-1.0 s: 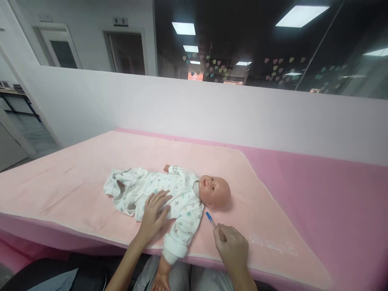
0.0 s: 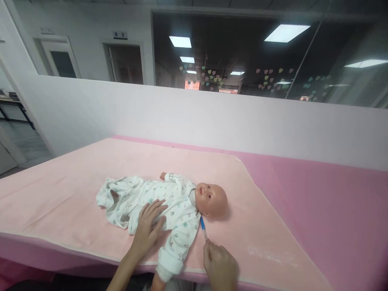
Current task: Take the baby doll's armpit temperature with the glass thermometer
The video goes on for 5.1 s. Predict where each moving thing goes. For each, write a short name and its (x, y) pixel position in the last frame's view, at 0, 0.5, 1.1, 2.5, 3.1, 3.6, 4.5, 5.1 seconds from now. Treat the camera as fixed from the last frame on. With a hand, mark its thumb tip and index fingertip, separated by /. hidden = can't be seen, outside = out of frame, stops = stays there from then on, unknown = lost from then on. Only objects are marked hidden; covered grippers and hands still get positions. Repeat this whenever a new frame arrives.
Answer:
left hand: (163, 217)/(168, 207) (163, 216)/(168, 207) (164, 216)/(168, 207) (179, 200)/(183, 199) (180, 202)/(183, 201) (182, 200)/(185, 199) (172, 201)/(175, 196) (166, 204)/(170, 203)
right hand: (212, 241)/(210, 253) (212, 239)/(211, 250) (211, 239)/(210, 252) (187, 202)/(183, 197) (188, 203)/(183, 203) (187, 204)/(183, 203) (190, 206)/(186, 199) (189, 208)/(183, 202)

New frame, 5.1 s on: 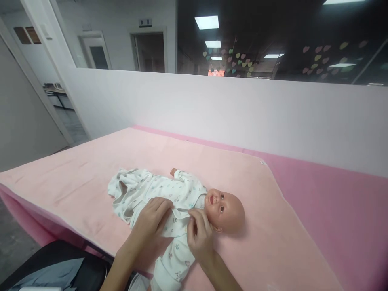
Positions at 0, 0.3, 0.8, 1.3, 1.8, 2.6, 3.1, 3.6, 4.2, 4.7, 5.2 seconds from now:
left hand: (168, 210)/(174, 208) (170, 212)/(175, 206) (170, 209)/(175, 202) (170, 208)/(172, 207) (153, 209)/(158, 205) (154, 207)/(157, 205) (153, 206)/(158, 199) (157, 206)/(163, 201) (153, 208)/(157, 204) (146, 207)/(150, 203) (179, 205)/(183, 200)
right hand: (195, 219)/(187, 211) (194, 218)/(188, 212) (194, 218)/(187, 212) (194, 218)/(186, 214) (194, 222)/(186, 225) (194, 221)/(186, 224) (193, 220)/(186, 223) (193, 221)/(185, 223) (192, 225)/(184, 226) (195, 220)/(191, 216) (205, 233)/(204, 234)

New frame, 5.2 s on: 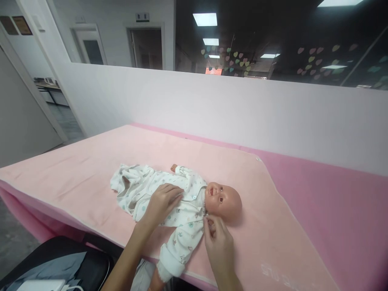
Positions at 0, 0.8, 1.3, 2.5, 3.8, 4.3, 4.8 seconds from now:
left hand: (182, 196)/(185, 192) (175, 186)/(178, 192) (173, 185)/(177, 191) (176, 186)/(177, 192) (184, 169)/(180, 172) (180, 172)/(177, 171) (179, 176)/(177, 171)

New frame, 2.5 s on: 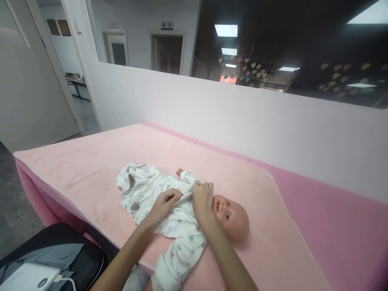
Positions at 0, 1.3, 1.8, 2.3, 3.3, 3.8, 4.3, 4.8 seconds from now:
left hand: (181, 193)/(181, 200) (190, 175)/(185, 178) (185, 178)/(183, 177) (184, 183)/(182, 176) stops
right hand: (201, 188)/(196, 190) (231, 204)/(227, 202) (228, 197)/(227, 205) (231, 189)/(232, 188) (233, 193)/(230, 199) (236, 194)/(233, 202) (227, 200)/(227, 199) (230, 196)/(225, 203)

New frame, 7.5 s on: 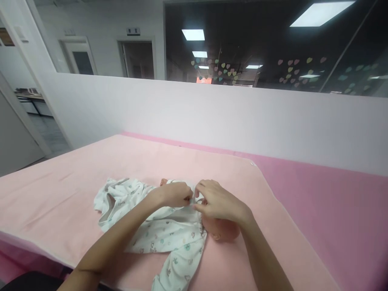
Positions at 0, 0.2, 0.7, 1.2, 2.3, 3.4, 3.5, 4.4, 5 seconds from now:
glass thermometer with blue end: hidden hidden hidden (224, 179) (219, 159) (215, 160) (218, 160) (219, 271) hidden
white patterned baby onesie: (161, 221) (164, 220) (166, 221) (169, 222) (170, 200) (170, 200) (170, 200) (158, 222) (159, 217)
left hand: (186, 200)/(183, 206) (184, 187)/(187, 190) (185, 193)/(184, 199) (190, 210)/(190, 215) (183, 188)/(183, 184) (181, 261)/(196, 254) (185, 253)/(192, 246) (197, 210)/(197, 212) (191, 209)/(195, 209)
right hand: (197, 205)/(198, 203) (194, 205)/(192, 202) (191, 205)/(187, 200) (234, 178)/(231, 189) (233, 169)/(222, 168) (231, 169)/(223, 162) (236, 170)/(228, 162) (224, 286)/(218, 271) (194, 228)/(189, 226)

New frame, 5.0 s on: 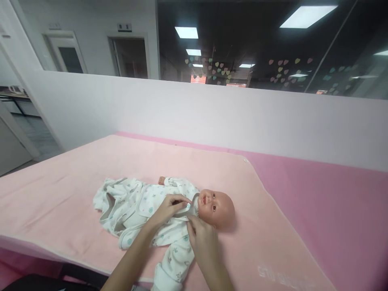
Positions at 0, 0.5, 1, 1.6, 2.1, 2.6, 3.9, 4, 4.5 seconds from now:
left hand: (188, 202)/(192, 202) (188, 207)/(191, 208) (189, 214)/(191, 210) (183, 209)/(185, 211) (183, 206)/(187, 205) (166, 216)/(170, 207) (170, 212)/(174, 210) stops
right hand: (191, 219)/(187, 218) (192, 211)/(189, 215) (192, 212)/(189, 214) (190, 215)/(190, 214) (186, 216)/(186, 212) (176, 216)/(174, 209) (178, 211)/(176, 212) (178, 210)/(176, 211) (180, 208)/(177, 210)

